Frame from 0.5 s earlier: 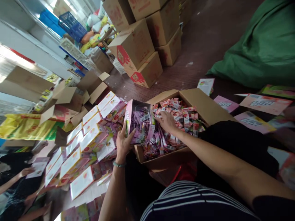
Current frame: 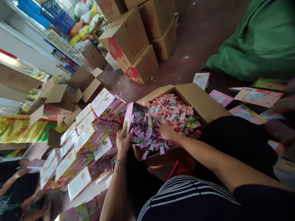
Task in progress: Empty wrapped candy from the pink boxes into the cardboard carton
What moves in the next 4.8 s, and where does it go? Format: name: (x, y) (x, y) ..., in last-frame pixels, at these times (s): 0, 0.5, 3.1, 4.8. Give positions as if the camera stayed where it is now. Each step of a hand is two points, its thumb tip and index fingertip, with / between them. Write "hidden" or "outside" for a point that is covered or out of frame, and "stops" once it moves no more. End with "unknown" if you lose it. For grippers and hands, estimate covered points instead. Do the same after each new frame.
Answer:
pink-purple passion fruit candy box: (137, 123) (135, 117) (148, 99) (249, 71)
left hand: (131, 131)/(124, 125) (133, 128)/(128, 123) (134, 112)/(129, 106) (145, 119)/(141, 115)
right hand: (157, 138)/(154, 129) (155, 128)/(152, 121) (159, 124)/(155, 124) (259, 66)/(254, 77)

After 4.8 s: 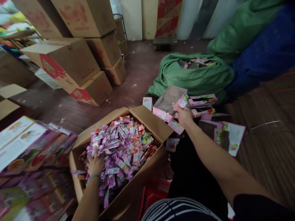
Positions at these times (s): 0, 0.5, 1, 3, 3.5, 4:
pink-purple passion fruit candy box: (170, 103) (187, 107) (209, 111) hidden hidden hidden
peach-pink grapefruit candy box: hidden hidden hidden outside outside (87, 184)

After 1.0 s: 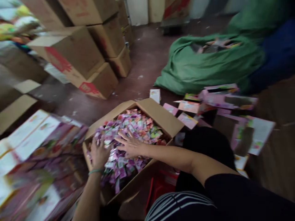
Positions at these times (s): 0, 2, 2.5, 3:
peach-pink grapefruit candy box: hidden outside outside (96, 178)

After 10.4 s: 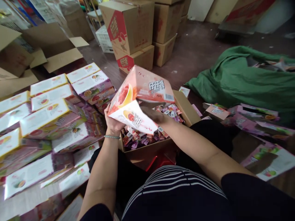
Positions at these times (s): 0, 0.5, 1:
peach-pink grapefruit candy box: (140, 98) (130, 102) (114, 91)
left hand: (108, 102)/(119, 98) (97, 106)/(105, 98) (90, 106)/(101, 97)

